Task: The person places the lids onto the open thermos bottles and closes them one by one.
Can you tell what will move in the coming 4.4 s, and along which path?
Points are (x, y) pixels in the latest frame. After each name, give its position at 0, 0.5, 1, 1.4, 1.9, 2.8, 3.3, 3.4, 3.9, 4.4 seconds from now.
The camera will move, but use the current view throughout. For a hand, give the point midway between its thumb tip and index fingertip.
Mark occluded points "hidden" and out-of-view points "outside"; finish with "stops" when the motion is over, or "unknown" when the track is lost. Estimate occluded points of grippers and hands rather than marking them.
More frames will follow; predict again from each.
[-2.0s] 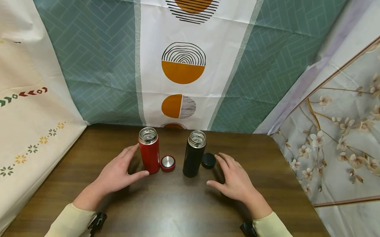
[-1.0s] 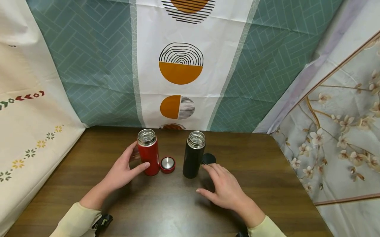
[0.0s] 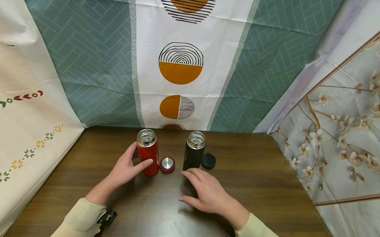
right hand: (179, 186) (172, 184) (165, 178) (163, 174) (161, 169) (160, 165) (162, 166) (161, 166) (162, 168) (165, 171)

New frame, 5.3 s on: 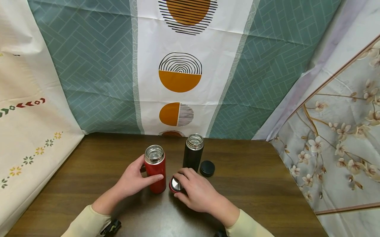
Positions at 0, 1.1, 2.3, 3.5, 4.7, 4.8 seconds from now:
red thermos bottle: (156, 170) (169, 177) (183, 178) stops
red lid with silver top: (176, 184) (192, 183) (208, 175) (210, 163) (200, 158) (199, 157)
left hand: (158, 166) (172, 173) (185, 176) (187, 177) (185, 176) (184, 176)
right hand: (172, 185) (187, 184) (202, 176) (203, 164) (193, 159) (192, 160)

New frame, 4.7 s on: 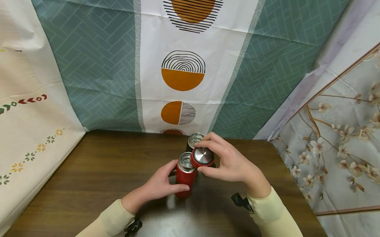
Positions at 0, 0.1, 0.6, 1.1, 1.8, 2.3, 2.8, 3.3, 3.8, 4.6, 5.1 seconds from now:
red lid with silver top: (202, 157) (201, 157) (197, 158) (193, 157) (192, 157) (191, 157) stops
right hand: (195, 159) (194, 159) (190, 160) (187, 160) (184, 159) (183, 158) (182, 160) (182, 160) (186, 159) stops

